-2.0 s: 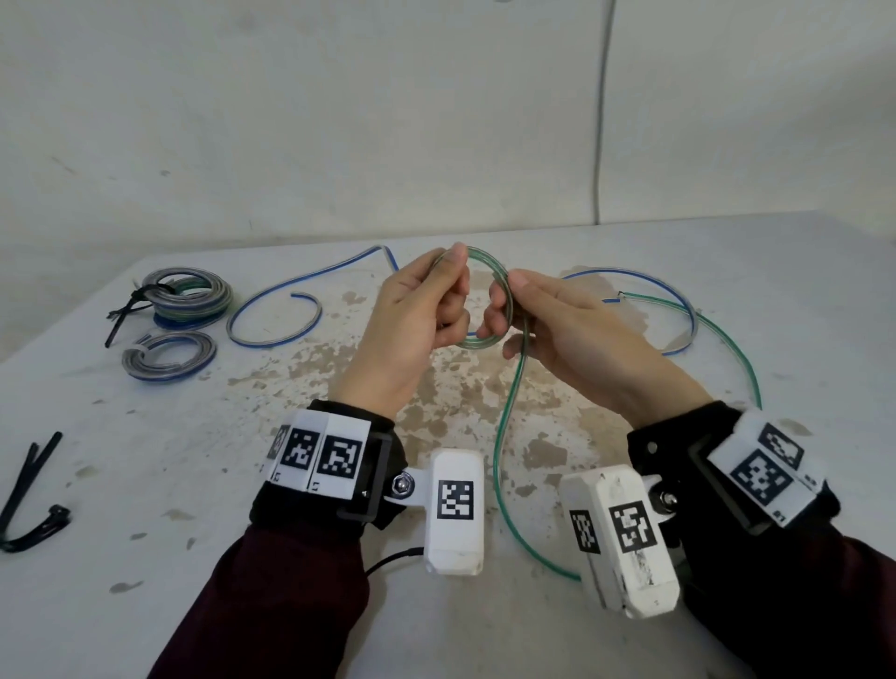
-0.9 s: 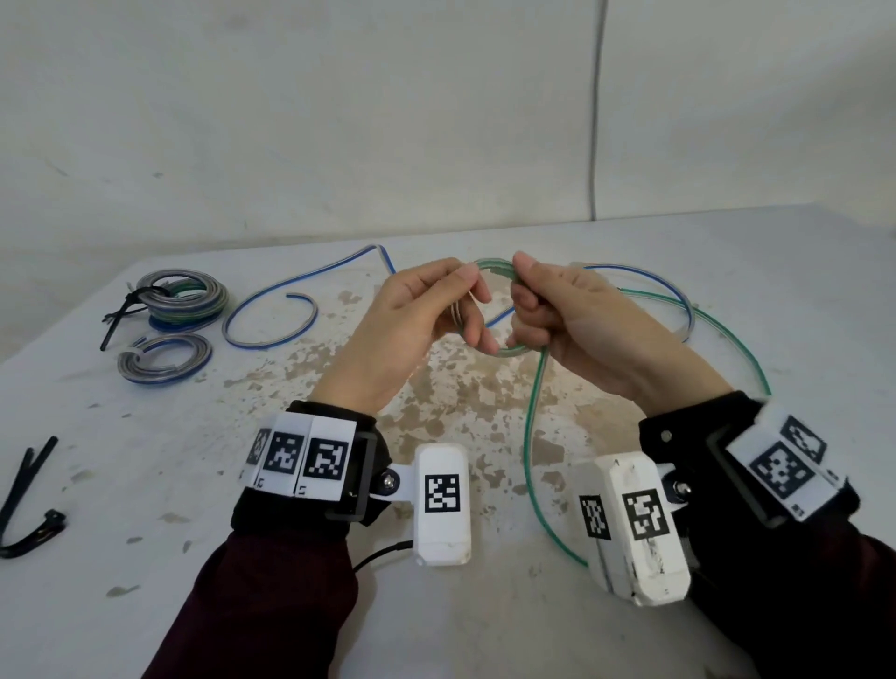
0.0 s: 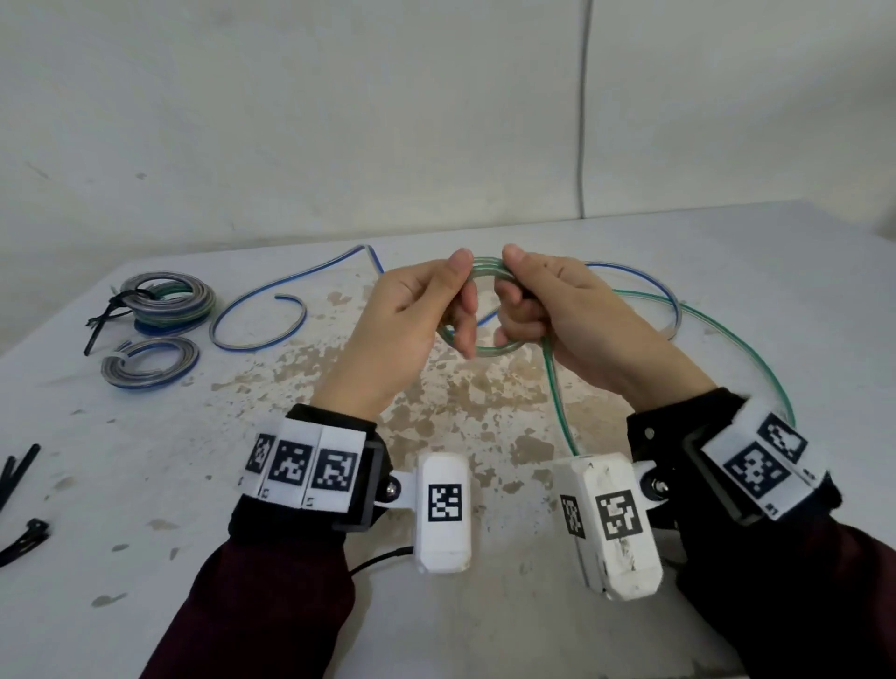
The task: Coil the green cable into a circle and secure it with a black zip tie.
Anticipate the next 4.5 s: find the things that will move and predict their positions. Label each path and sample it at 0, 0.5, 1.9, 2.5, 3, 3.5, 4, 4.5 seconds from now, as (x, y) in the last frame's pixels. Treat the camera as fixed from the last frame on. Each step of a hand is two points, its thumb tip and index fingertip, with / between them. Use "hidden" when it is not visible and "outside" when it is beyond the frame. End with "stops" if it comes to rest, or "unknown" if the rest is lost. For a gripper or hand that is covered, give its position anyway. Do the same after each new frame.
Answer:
green cable: (504, 336) (477, 298) (479, 299) (487, 300) (496, 289) (498, 286) (497, 280) (492, 306)
left hand: (462, 258)/(477, 316) (457, 245)/(468, 255) (453, 240)/(454, 268) (454, 227)/(460, 267) (444, 228)/(446, 262) (439, 231)/(445, 269) (443, 220)/(448, 262) (447, 238)/(451, 287)
right hand: (502, 248)/(512, 302) (485, 222)/(473, 272) (481, 235)/(474, 267) (498, 228)/(482, 272) (469, 320)/(486, 286) (505, 238)/(488, 270) (506, 220)/(488, 271) (495, 247)/(474, 288)

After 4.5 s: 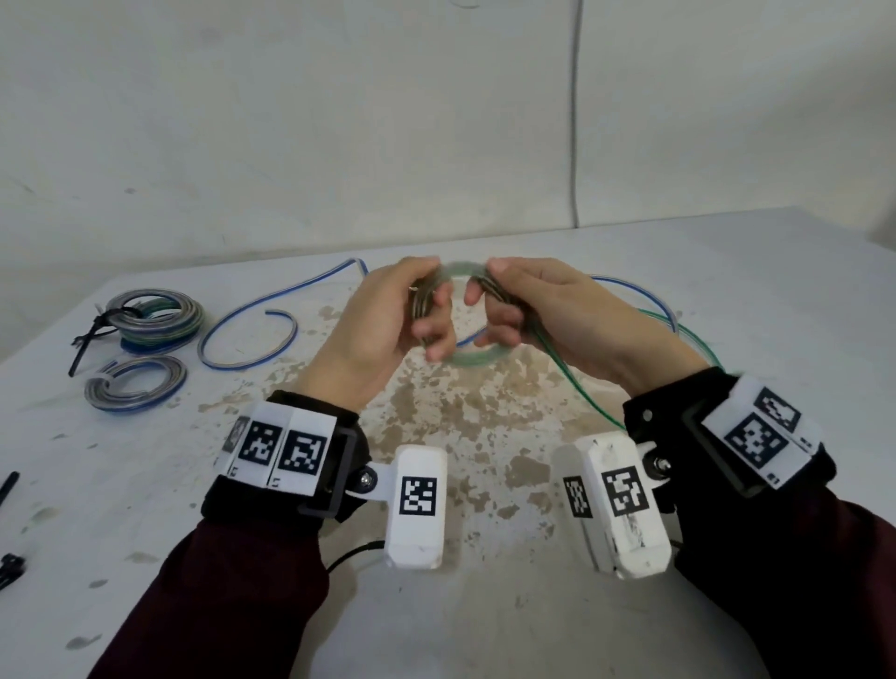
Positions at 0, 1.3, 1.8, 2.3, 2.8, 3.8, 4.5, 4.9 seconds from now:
green cable: (483, 325) (470, 352) (468, 317) (468, 316) (474, 346) (467, 303) (473, 317) (471, 324)
left hand: (436, 256)/(440, 306) (457, 266)/(428, 312) (436, 251)/(423, 306) (433, 265)/(434, 310) (465, 272)/(457, 330) (428, 249)/(435, 302) (441, 255)/(443, 311) (446, 264)/(452, 317)
right hand: (486, 264)/(465, 307) (467, 278)/(438, 321) (474, 275)/(455, 309) (482, 259)/(469, 303) (472, 262)/(479, 319) (497, 247)/(475, 299) (491, 255)/(473, 307) (486, 262)/(481, 309)

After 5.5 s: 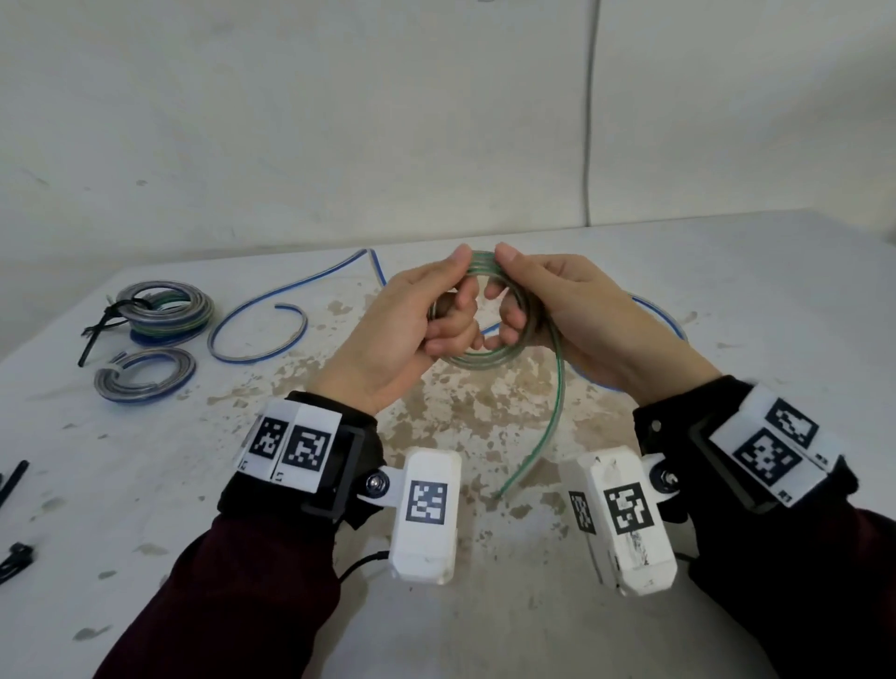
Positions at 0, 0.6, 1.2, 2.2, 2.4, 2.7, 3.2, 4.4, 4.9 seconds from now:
green cable: (487, 311) (511, 346) (467, 284) (508, 335) (499, 349) (472, 303) (448, 283) (153, 468) (162, 468)
black zip tie: (10, 484) (10, 484) (10, 484) (10, 484) (10, 484) (10, 484) (10, 484) outside outside
left hand: (460, 250)/(460, 306) (488, 281)/(485, 328) (427, 228)/(433, 277) (489, 268)/(501, 325) (489, 280)/(467, 335) (438, 238)/(422, 298) (399, 221)/(401, 283) outside/(0, 560) outside/(23, 520)
right hand: (498, 250)/(487, 298) (498, 268)/(507, 317) (514, 259)/(465, 265) (507, 267)/(504, 313) (497, 278)/(509, 307) (511, 255)/(471, 298) (502, 257)/(459, 286) (196, 388)/(174, 442) (205, 386)/(183, 441)

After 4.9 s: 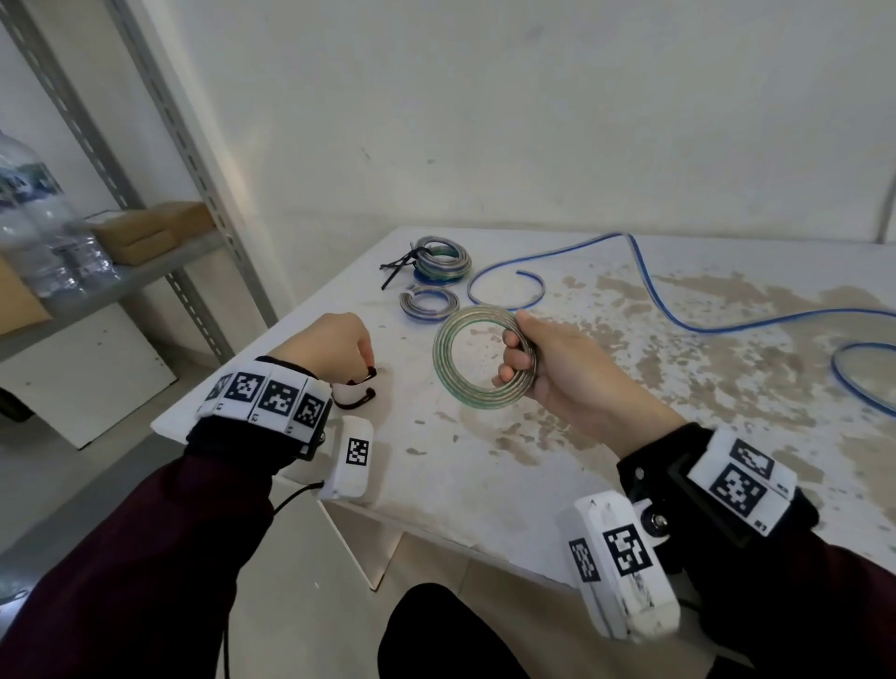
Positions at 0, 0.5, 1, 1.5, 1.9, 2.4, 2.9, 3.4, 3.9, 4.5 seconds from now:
green cable: (483, 357) (576, 317) (747, 334) (724, 363) (728, 362) (712, 343) (712, 343) (711, 344) (709, 366) (747, 380)
black zip tie: (364, 377) (552, 245) (747, 256) (775, 306) (799, 324) (784, 302) (808, 296) (813, 300) (814, 300) (854, 298)
left hand: (355, 372)/(371, 372) (513, 254)/(548, 238) (681, 235)/(711, 201) (715, 271)/(714, 276) (750, 300)/(743, 310) (719, 284)/(717, 287) (719, 280)/(719, 282) (722, 277)/(749, 262) (741, 303)/(774, 293) (784, 305)/(813, 320)
right hand: (516, 308)/(506, 341) (616, 268)/(607, 302) (788, 282)/(788, 313) (748, 304)/(751, 344) (754, 300)/(752, 342) (756, 328)/(751, 289) (773, 279)/(743, 319) (759, 284)/(756, 329) (760, 286)/(746, 291) (838, 254)/(853, 263)

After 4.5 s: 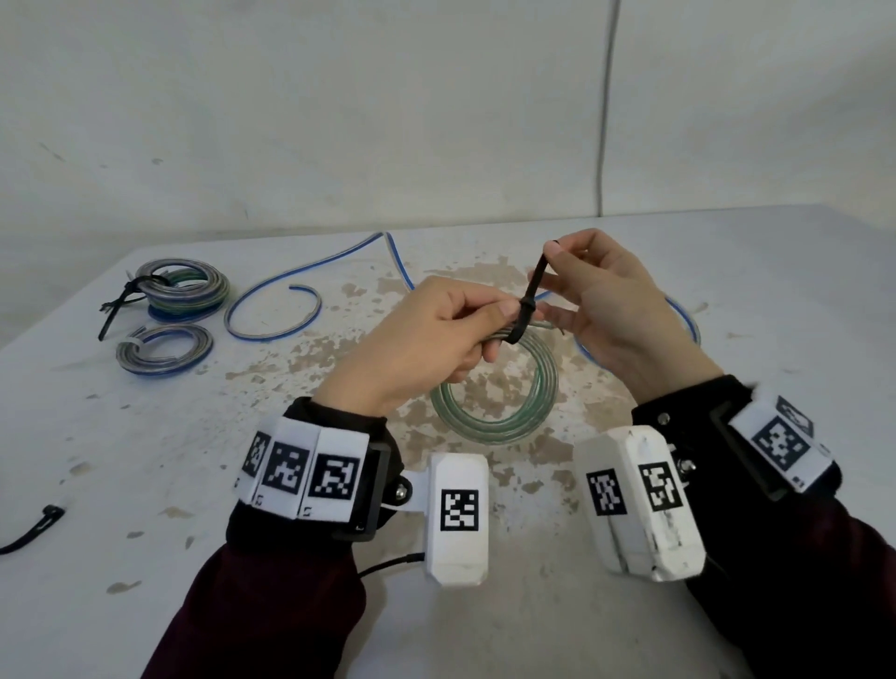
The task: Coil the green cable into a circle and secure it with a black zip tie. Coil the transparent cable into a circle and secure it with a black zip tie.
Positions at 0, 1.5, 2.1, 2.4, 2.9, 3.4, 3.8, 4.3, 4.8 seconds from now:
green cable: (493, 385) (484, 374) (475, 376) (472, 380) (500, 368) (257, 302) (163, 338) (150, 346) (150, 346)
black zip tie: (526, 305) (507, 291) (511, 274) (507, 276) (516, 270) (211, 265) (104, 311) (95, 331) (86, 350)
transparent blue cable: (540, 297) (540, 297) (540, 297) (540, 297) (540, 297) (540, 297) (540, 297) (540, 297) (448, 319)
left hand: (506, 303)/(535, 312) (490, 304)/(512, 325) (503, 302)/(504, 327) (496, 308)/(497, 334) (490, 311)/(500, 334) (214, 278)/(239, 279) (140, 323)/(144, 329) (117, 315)/(112, 319) (277, 325)/(271, 337)
right hand: (546, 242)/(556, 252) (495, 289)/(489, 313) (498, 286)/(500, 304) (490, 291)/(502, 307) (506, 275)/(503, 292) (345, 341)/(335, 345) (330, 367)/(312, 370) stops

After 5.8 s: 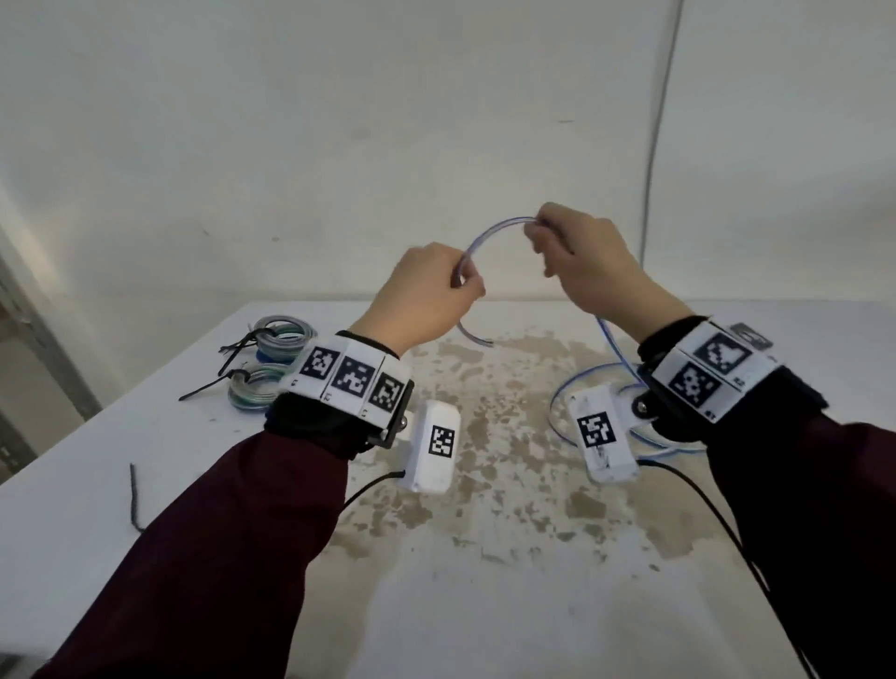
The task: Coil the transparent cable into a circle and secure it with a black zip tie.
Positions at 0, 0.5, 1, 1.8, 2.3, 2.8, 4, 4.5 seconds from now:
transparent blue cable: (608, 336) (567, 411) (551, 429) (543, 465) (545, 462) (543, 462) (609, 444) (616, 451)
left hand: (477, 270)/(477, 295) (474, 308)/(501, 322) (530, 352)/(539, 349) (545, 396)/(539, 396) (526, 358)/(516, 366) (529, 382)/(544, 383) (525, 353)/(529, 384) (524, 351)/(535, 379)
right hand: (531, 225)/(540, 251) (558, 343)/(568, 364) (563, 335)/(546, 345) (539, 364)/(527, 408) (544, 357)/(515, 377) (546, 366)/(546, 397) (558, 344)/(559, 369) (554, 346)/(550, 378)

